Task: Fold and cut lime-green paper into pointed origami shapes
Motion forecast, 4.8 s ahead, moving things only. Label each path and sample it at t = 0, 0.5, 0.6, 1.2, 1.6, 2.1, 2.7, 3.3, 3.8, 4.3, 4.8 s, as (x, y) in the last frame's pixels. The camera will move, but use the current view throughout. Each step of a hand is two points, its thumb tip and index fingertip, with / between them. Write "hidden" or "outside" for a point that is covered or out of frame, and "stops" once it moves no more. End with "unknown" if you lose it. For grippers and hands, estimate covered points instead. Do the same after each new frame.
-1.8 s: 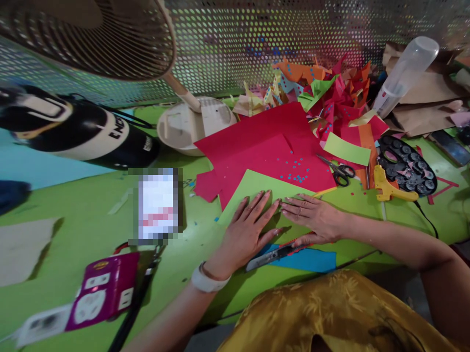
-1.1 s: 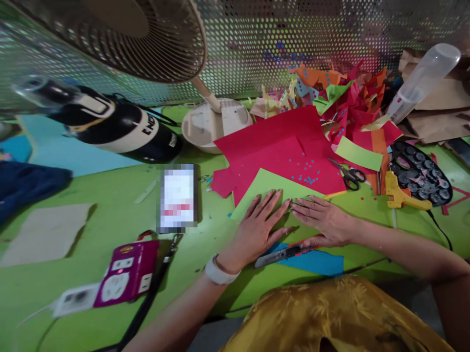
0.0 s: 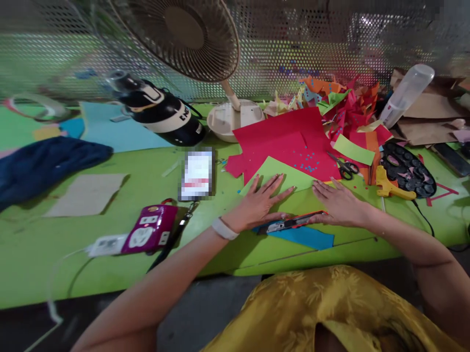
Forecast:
lime-green folded paper: (279, 178) (277, 181) (277, 181) (279, 175) (278, 173) (276, 181) (284, 172) (285, 174) (274, 157) (279, 166) (274, 158)
left hand: (286, 215)/(294, 188) (260, 226)/(268, 197) (255, 229)/(263, 198) (305, 190)/(290, 200) (319, 189)/(299, 200) (263, 204)/(241, 213) (266, 169)/(258, 177) (273, 206)/(274, 218) (260, 162)/(261, 162) (265, 172)/(266, 164) (261, 167)/(262, 160)
right hand: (307, 222)/(309, 189) (308, 220)/(310, 189) (309, 221)/(311, 189) (308, 223)/(312, 191) (308, 221)/(311, 189) (310, 214)/(312, 188) (313, 185)/(319, 184) (318, 172)/(325, 169) (319, 182)/(316, 162) (308, 183)/(311, 180) (290, 157)/(296, 158)

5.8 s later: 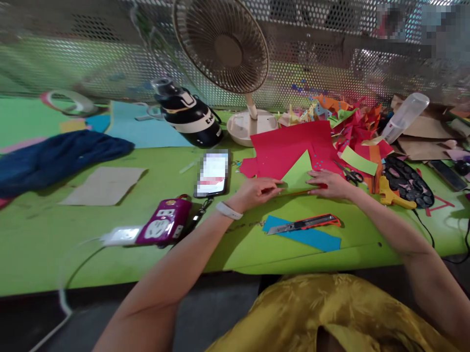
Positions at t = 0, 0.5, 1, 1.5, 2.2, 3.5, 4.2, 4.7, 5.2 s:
left hand: (282, 191)/(279, 195) (283, 175)/(281, 177) (284, 175)/(282, 176) (282, 175)/(278, 176) (285, 178)/(287, 172) (302, 210)/(302, 180) stops
right hand: (312, 193)/(306, 184) (306, 174)/(314, 179) (308, 187)/(299, 179) (303, 199)/(298, 183) (303, 200)/(296, 184) (317, 179)/(309, 170) (305, 199)/(300, 185) (321, 184)/(326, 180) (303, 184)/(310, 186)

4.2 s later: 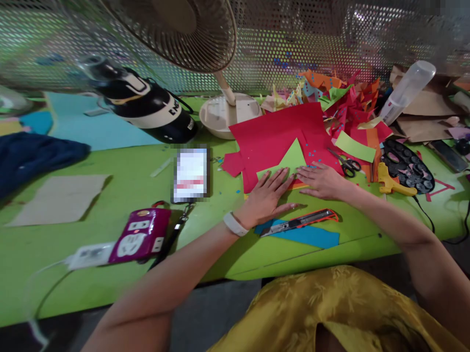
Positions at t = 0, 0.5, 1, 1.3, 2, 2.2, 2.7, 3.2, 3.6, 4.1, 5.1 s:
left hand: (296, 206)/(295, 176) (297, 206)/(296, 176) (298, 206)/(297, 175) (298, 207)/(294, 173) (298, 206)/(295, 172) (297, 205)/(295, 172) (282, 197)/(284, 172) (284, 179)/(282, 167) (291, 174)/(284, 177) (293, 179)/(280, 180) (272, 184)/(260, 179)
right hand: (300, 193)/(294, 178) (315, 176)/(320, 171) (296, 177)/(304, 179) (290, 180)/(306, 181) (310, 175)/(322, 173) (298, 171)/(313, 173) (293, 178)/(309, 176) stops

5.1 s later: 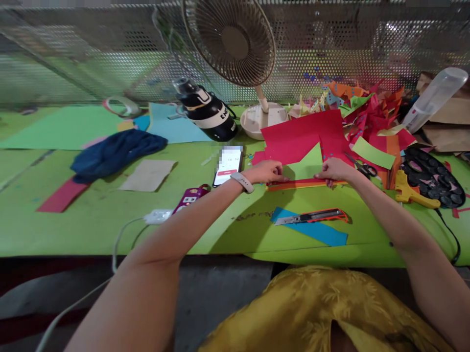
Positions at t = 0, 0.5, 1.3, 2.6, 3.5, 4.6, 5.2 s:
orange and black utility knife: (313, 216) (313, 216) (308, 216) (342, 172) (339, 173) (330, 177) (331, 177)
left hand: (290, 181)/(280, 176) (281, 182)/(271, 179) (306, 191)/(308, 172) (306, 195)/(308, 172) (307, 196)/(306, 173) (307, 197)/(304, 168) (306, 194)/(304, 166)
right hand: (309, 179)/(325, 180) (309, 179)/(325, 180) (321, 220)/(323, 212) (349, 178)/(344, 170) (344, 174)/(337, 168) (338, 179)/(330, 172) (336, 180)/(331, 173)

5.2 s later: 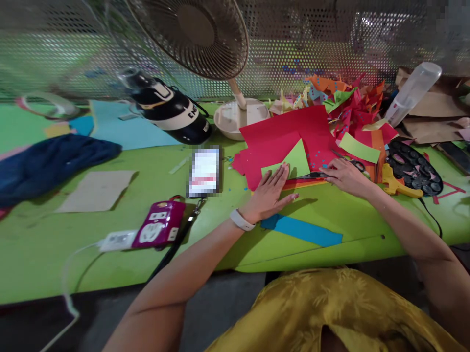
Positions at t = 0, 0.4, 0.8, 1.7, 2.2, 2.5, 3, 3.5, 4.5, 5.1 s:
orange and black utility knife: (320, 175) (321, 174) (314, 175) (307, 177) (302, 180) (309, 177) (298, 180) (295, 180) (306, 209) (306, 209)
left hand: (296, 195)/(291, 166) (271, 179)/(283, 174) (269, 179)/(284, 174) (269, 180)/(284, 174) (264, 179)/(284, 173) (263, 178)/(284, 173) (262, 179)/(285, 172) (262, 179)/(285, 173) (279, 176)/(269, 168) (283, 176)/(278, 165)
right hand: (326, 178)/(319, 171) (328, 175)/(321, 170) (322, 179)/(315, 171) (315, 181)/(308, 174) (319, 181)/(310, 175) (321, 179)/(313, 173) (309, 182)/(302, 176) (306, 183)/(298, 178) (311, 172)/(307, 163) (348, 141)/(351, 142)

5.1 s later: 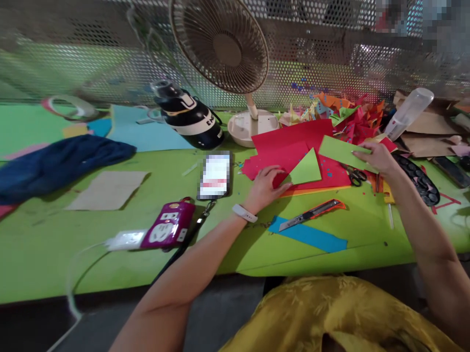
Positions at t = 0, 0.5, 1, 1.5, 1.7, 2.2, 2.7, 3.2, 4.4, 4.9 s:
lime-green folded paper: (307, 169) (306, 169) (302, 164) (282, 156) (290, 144) (290, 164) (293, 174) (293, 177) stops
lime-green paper strip: (344, 153) (362, 161) stops
left hand: (290, 183)/(285, 172) (291, 184)/(284, 175) (293, 181)/(285, 164) (283, 172)/(281, 165) (290, 182)/(285, 159) (285, 175)/(286, 169) (287, 179)/(286, 182) (283, 177)/(281, 186) (286, 178)/(280, 189) (284, 177)/(271, 192)
right hand: (351, 152)/(353, 153) (313, 161)/(320, 164) (302, 160)/(311, 156) (298, 168)/(305, 176) (300, 169)/(302, 174) (303, 163)/(309, 170) (298, 169)/(300, 174) (296, 173)/(297, 174) (294, 177)/(293, 177) (316, 150)/(313, 156)

